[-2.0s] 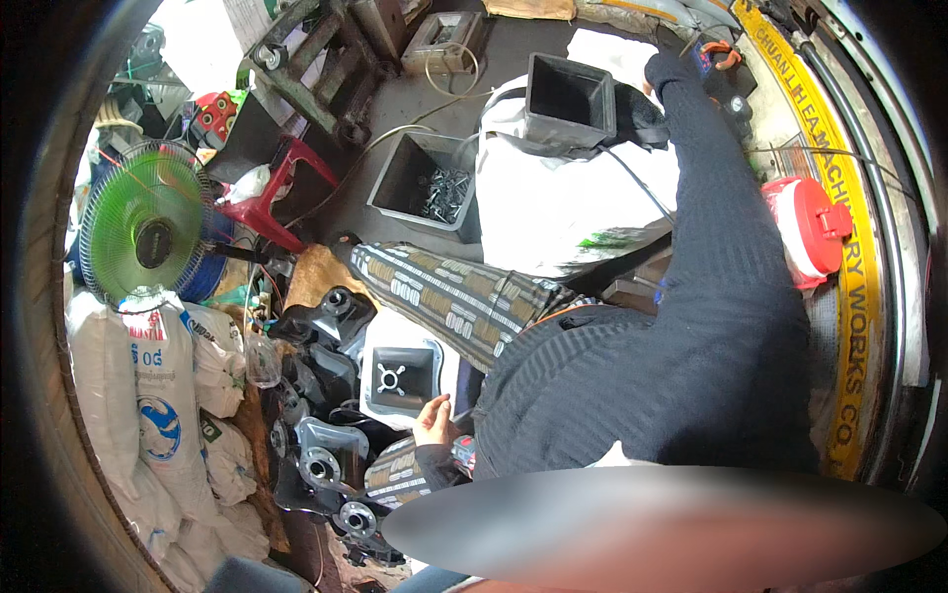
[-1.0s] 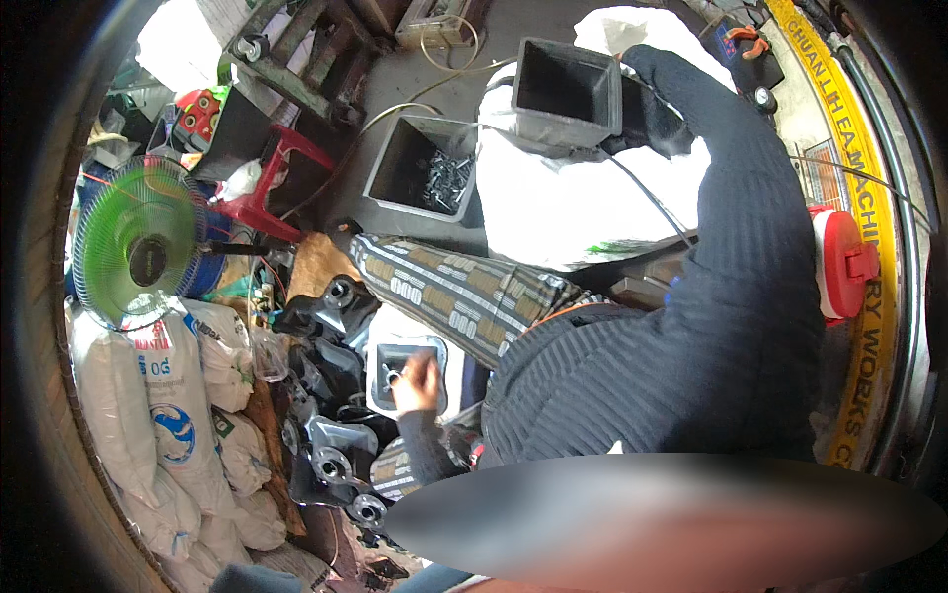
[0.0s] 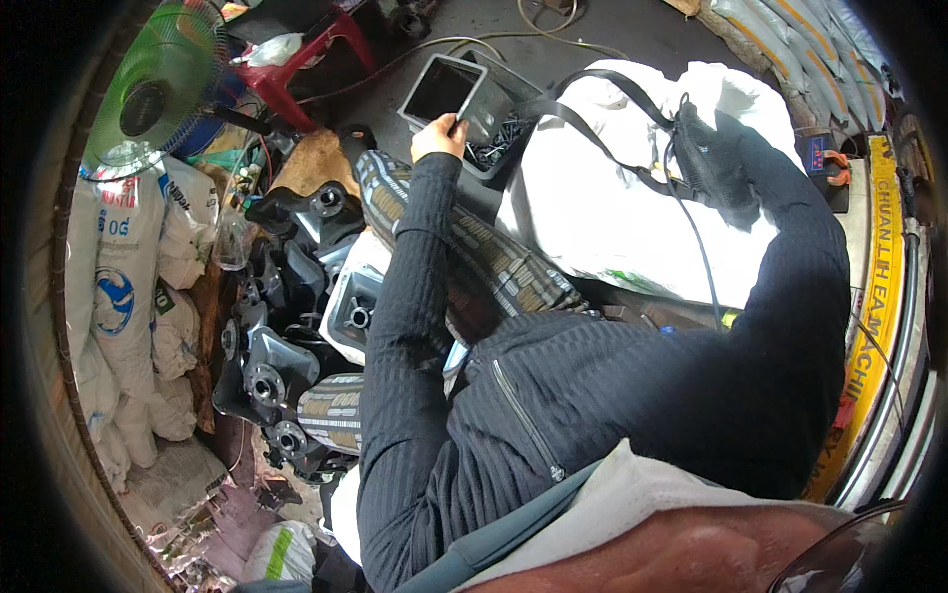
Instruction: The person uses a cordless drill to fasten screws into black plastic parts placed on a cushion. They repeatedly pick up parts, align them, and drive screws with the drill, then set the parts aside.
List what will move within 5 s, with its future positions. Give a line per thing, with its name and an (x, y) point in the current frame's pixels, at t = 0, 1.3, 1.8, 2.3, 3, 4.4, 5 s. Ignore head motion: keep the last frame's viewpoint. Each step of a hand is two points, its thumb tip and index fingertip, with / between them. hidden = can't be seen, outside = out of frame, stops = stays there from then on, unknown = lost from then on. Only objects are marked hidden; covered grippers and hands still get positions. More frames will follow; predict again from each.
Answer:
small gray plastic bin: (450, 96) (474, 118) stops
round black plastic flange: hidden (773, 105) (352, 318) (371, 305) (362, 308) stops
blue and red cordless drill: (424, 420) (424, 420) (424, 420) (424, 420) (418, 416) (350, 415) (321, 385)
handful of screws: hidden hidden hidden hidden (387, 296) (384, 319) hidden
left hand: (463, 124)/(453, 116) (378, 305)/(369, 287) (330, 340)/(343, 326) (360, 316)/(350, 318) (440, 429)/(392, 410) (380, 413)/(344, 389) (351, 398)/(331, 383)
right hand: (706, 116)/(710, 111) (780, 105)/(777, 76) (364, 308)/(357, 286) (374, 262)/(375, 268) (369, 293)/(353, 287) (364, 313)/(347, 316) (366, 301)/(378, 302)

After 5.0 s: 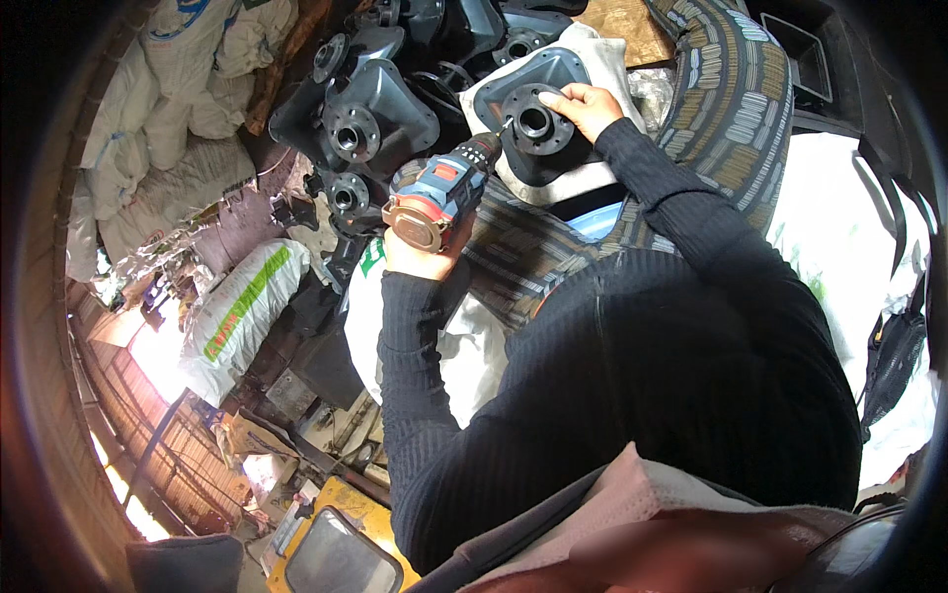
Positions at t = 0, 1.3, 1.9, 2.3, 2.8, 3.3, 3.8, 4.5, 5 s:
blue and red cordless drill: (441, 193) (426, 154) (441, 154) (488, 243) (493, 244) (506, 249) (454, 218) (477, 210) (465, 194)
handful of screws: hidden hidden hidden (593, 131) (580, 136) (572, 148) hidden hidden hidden
left hand: (463, 216)/(449, 184) (444, 189)/(437, 156) (445, 181)/(439, 153) (518, 273)/(505, 238) (523, 265)/(507, 232) (520, 265)/(507, 219) (467, 244)/(462, 214) (481, 239)/(474, 196) (482, 233)/(452, 191)
right hand: (541, 101)/(552, 110) (539, 112)/(551, 118) (541, 111)/(557, 112) (582, 117)/(557, 91) (567, 119)/(549, 94) (563, 124)/(544, 107) (544, 109)/(555, 118) (547, 125)/(565, 140) (543, 121)/(559, 127)

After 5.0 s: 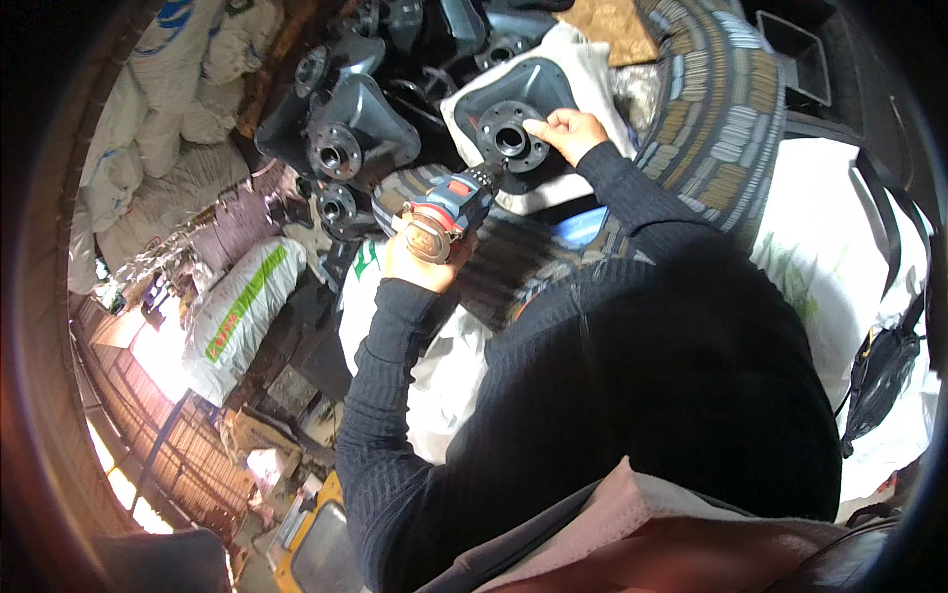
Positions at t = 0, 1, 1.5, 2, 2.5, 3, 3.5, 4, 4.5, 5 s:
blue and red cordless drill: (447, 209) (495, 259) (466, 248) (430, 182) (434, 168) (449, 164) (436, 182) (480, 241) (465, 240) (464, 201)
left hand: (466, 246)/(435, 206) (504, 274)/(488, 224) (497, 258)/(490, 237) (461, 213)/(434, 179) (453, 200)/(435, 153) (461, 201)/(444, 134) (463, 210)/(451, 180) (511, 264)/(496, 232) (495, 265)/(489, 223) (478, 238)/(459, 200)
right hand: (526, 129)/(543, 133) (548, 134)/(527, 114) (544, 134)/(520, 115) (556, 110)/(543, 107) (532, 128)/(536, 125) (535, 140)/(539, 139) (568, 114)/(556, 95) (554, 131)/(534, 116) (573, 110)/(557, 111) (524, 118)/(534, 131)

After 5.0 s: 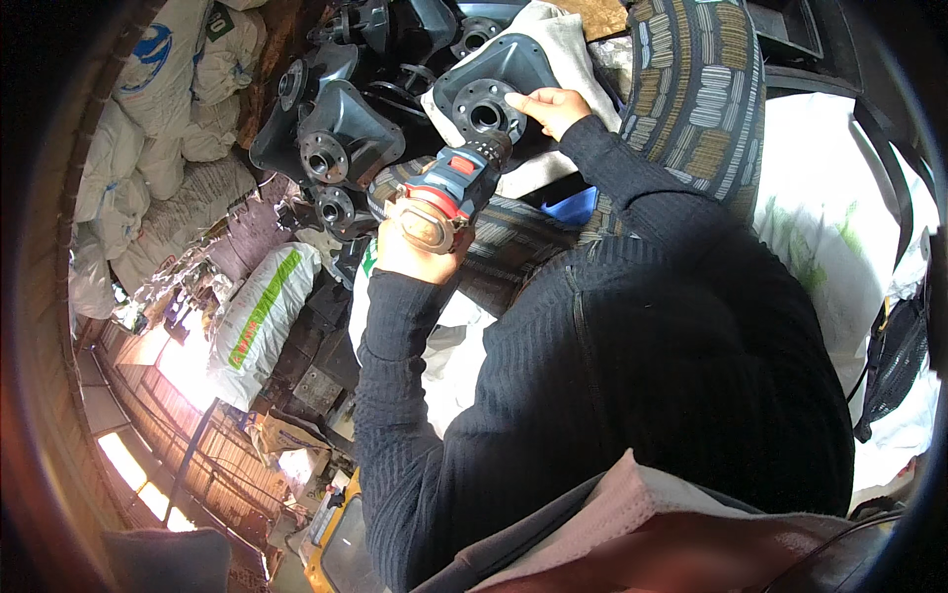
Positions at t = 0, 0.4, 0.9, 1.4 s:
square black plastic horn: (495, 92) (495, 93) (496, 93) (504, 109)
blue and red cordless drill: (449, 191) (461, 204) (473, 197) (515, 273)
left hand: (466, 227)/(444, 191) (467, 218)/(463, 180) (483, 225)/(468, 173) (502, 297)/(480, 250)
right hand: (506, 101)/(519, 113) (507, 110)/(521, 129) (511, 115)/(527, 132) (530, 82)/(533, 91)

